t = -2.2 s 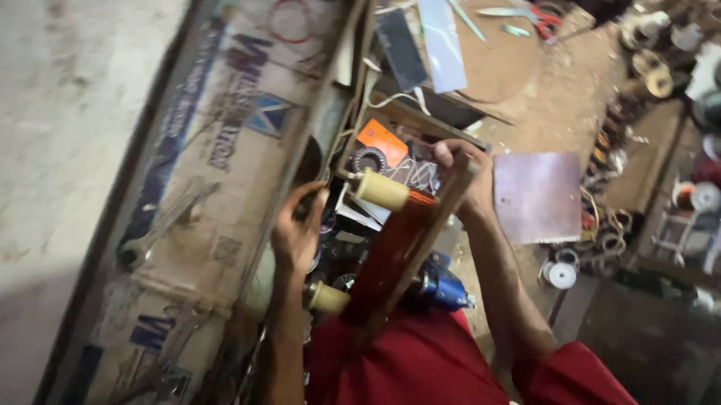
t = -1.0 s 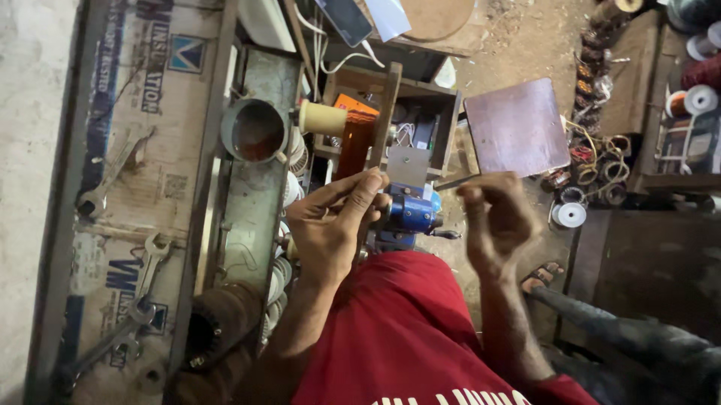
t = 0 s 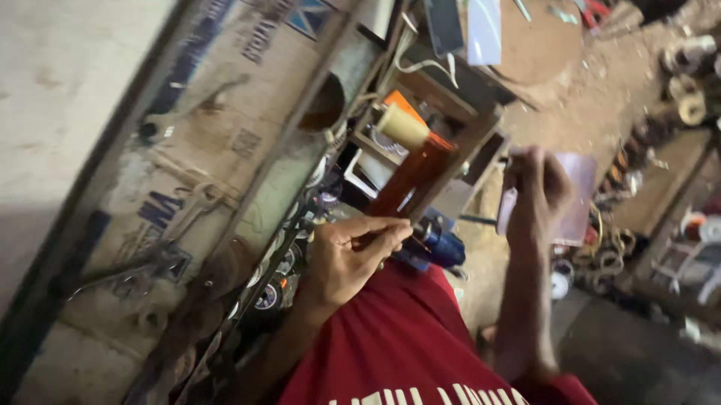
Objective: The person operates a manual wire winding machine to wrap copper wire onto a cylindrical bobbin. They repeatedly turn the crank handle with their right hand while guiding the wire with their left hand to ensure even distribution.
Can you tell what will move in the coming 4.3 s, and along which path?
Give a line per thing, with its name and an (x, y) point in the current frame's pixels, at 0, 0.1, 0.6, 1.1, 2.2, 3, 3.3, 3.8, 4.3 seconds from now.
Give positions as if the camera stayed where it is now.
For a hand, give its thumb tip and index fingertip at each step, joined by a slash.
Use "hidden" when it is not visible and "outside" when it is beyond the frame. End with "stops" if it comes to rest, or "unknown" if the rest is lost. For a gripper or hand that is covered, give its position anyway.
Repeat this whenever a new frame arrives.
wooden winding frame with cream bobbins and copper coil: (408, 194) (408, 194) (408, 194) (408, 194) (398, 204) (395, 188) (399, 197) (404, 193) (414, 204)
left hand: (402, 233)/(406, 222) (418, 241)/(421, 229) (400, 261)/(407, 255) (396, 195)/(407, 181) (394, 197)/(399, 185) (387, 172)/(391, 166) (393, 169)/(396, 165) (395, 163)/(397, 160) (390, 169)/(399, 159)
right hand: (537, 149)/(514, 154) (506, 234)/(487, 220) (434, 289)/(437, 286) (425, 240)/(429, 240) (408, 201)/(417, 185) (393, 187)/(401, 178) (411, 184)/(421, 170) (418, 186)/(423, 173) (418, 200)/(440, 175)

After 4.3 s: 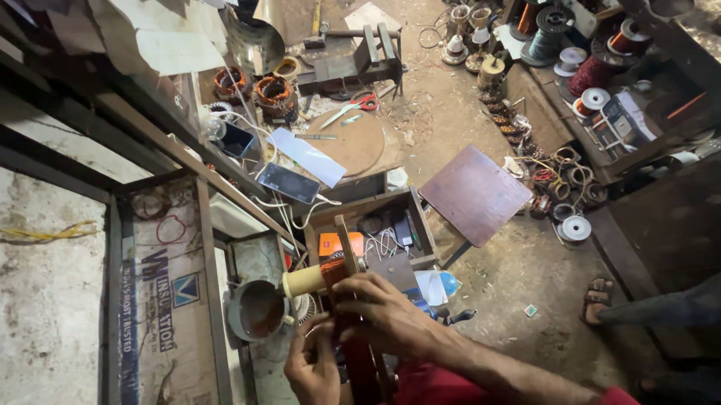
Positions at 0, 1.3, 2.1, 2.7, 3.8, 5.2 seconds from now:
wooden winding frame with cream bobbins and copper coil: (356, 334) (350, 332) (338, 349) (352, 341) (390, 278) (376, 271)
black metal crank handle: (460, 317) (460, 317) (460, 317) (460, 317) (472, 296) (459, 281)
left hand: (330, 328)/(328, 316) (338, 329)/(335, 323) outside/(369, 397) outside/(397, 392) outside outside
right hand: (347, 335)/(337, 309) (353, 322)/(343, 309) (296, 300)/(293, 291) (308, 293)/(314, 287) (469, 321)/(474, 280) (446, 281)/(443, 277)

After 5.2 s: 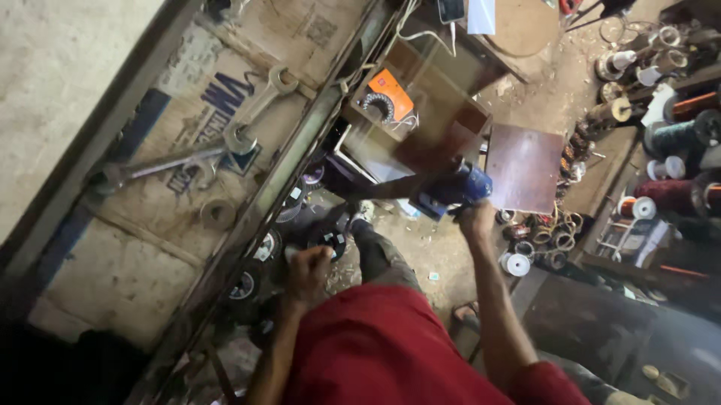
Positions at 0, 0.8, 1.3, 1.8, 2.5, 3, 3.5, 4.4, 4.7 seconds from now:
wooden winding frame with cream bobbins and copper coil: (434, 129) (435, 150) (435, 149) (432, 150) (424, 147) (422, 145) (402, 137) (399, 146) (411, 139)
black metal crank handle: (473, 205) (493, 184) (490, 224) (481, 204) (496, 185) (467, 225) (473, 191) (485, 192) (460, 230)
left hand: (329, 247)/(320, 266) (334, 241)/(323, 261) (334, 241)/(325, 259) (333, 236)/(325, 254) (330, 233)/(321, 251) (330, 236)/(323, 256) (320, 227)/(319, 241) (326, 212)/(320, 230) (324, 214)/(317, 233)
right hand: (463, 194)/(463, 191) (498, 161)/(494, 167) (533, 205)/(528, 201) (469, 186)/(471, 183) (538, 153)/(534, 154) (485, 219)/(488, 214) (502, 157)/(493, 165) (519, 155)/(518, 158) (476, 219)/(476, 218)

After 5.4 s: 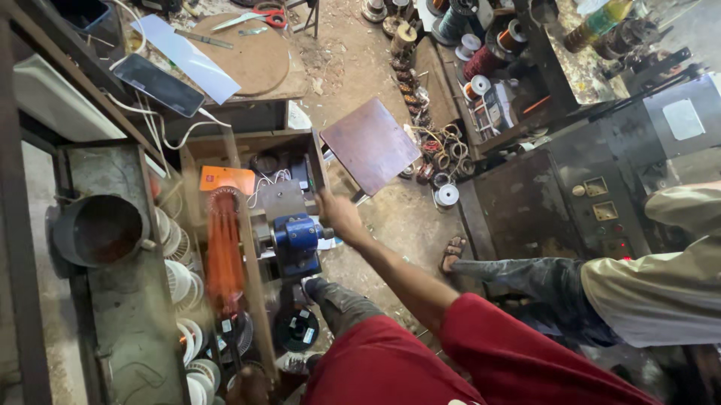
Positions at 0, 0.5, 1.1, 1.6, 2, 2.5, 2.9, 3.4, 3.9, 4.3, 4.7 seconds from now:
wooden winding frame with cream bobbins and copper coil: (231, 253) (238, 255) (251, 219) (265, 233) (260, 219) (269, 229) (263, 232) (247, 224) (238, 240) (229, 245) (234, 237)
black metal crank handle: (322, 220) (332, 208) (338, 241) (335, 198) (342, 245) (339, 197) (342, 244) (337, 199) (338, 250) (330, 205) (335, 233)
left hand: (249, 347)/(263, 367) (256, 358)/(273, 376) (260, 361)/(279, 378) (260, 366)/(277, 373) (261, 359)/(277, 372) (263, 356)/(280, 370) (260, 361)/(277, 377) (255, 354)/(266, 368) (245, 354)/(263, 373) (248, 365)/(264, 383) (250, 367)/(264, 381)
right hand: (317, 198)/(322, 199) (346, 156)/(348, 151) (340, 235)/(339, 222) (325, 147)/(334, 142) (337, 238)/(335, 230) (327, 145)/(329, 143) (334, 237)/(334, 239) (332, 147)/(334, 143) (335, 238)/(336, 234) (337, 150)/(338, 145) (332, 226)/(331, 220)

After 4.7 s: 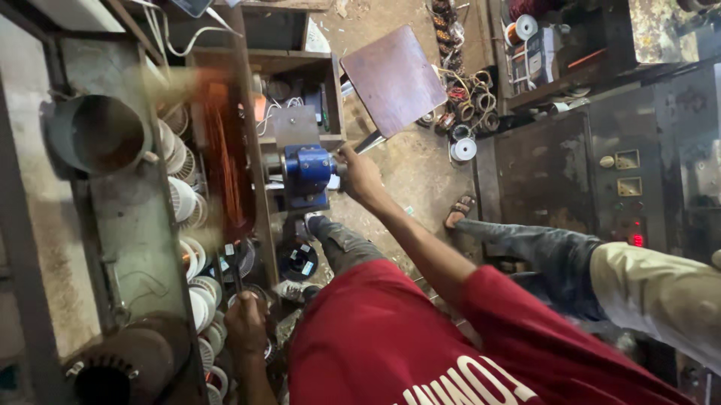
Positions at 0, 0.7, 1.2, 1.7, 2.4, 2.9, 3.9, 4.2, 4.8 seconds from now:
wooden winding frame with cream bobbins and copper coil: (231, 158) (230, 171) (242, 176) (240, 169) (238, 162) (267, 150) (257, 148) (238, 159) (244, 162)
black metal crank handle: (341, 166) (340, 134) (355, 183) (344, 133) (351, 136) (354, 174) (349, 185) (347, 166) (353, 169)
left hand: (244, 292)/(258, 306) (252, 294)/(260, 303) (246, 290)/(263, 311) (264, 290)/(271, 306) (259, 281)/(276, 304) (258, 279)/(271, 295) (259, 290)/(273, 305) stops
right hand: (339, 158)/(339, 152) (333, 76)/(339, 78) (361, 166)/(365, 157) (337, 89)/(345, 97) (359, 64)/(365, 59) (347, 162)/(347, 158) (345, 179)/(349, 169) (353, 130)/(362, 108) (278, 182)/(265, 158)

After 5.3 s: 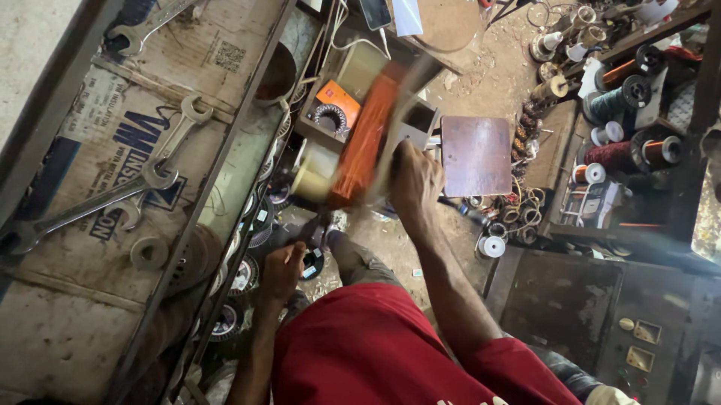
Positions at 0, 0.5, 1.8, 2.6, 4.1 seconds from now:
wooden winding frame with cream bobbins and copper coil: (372, 137) (368, 149) (355, 148) (345, 147) (366, 156)
black metal crank handle: (460, 207) (451, 170) (441, 186) (426, 160) (430, 160)
left hand: (300, 244)/(297, 267) (300, 241)/(299, 265) (284, 212)/(273, 207) (294, 123)/(299, 119) (262, 66)/(251, 61)
right hand: (397, 157)/(399, 155) (395, 160)/(397, 159) (378, 166)/(392, 156) (372, 142)/(379, 133) (293, 55)/(284, 44)

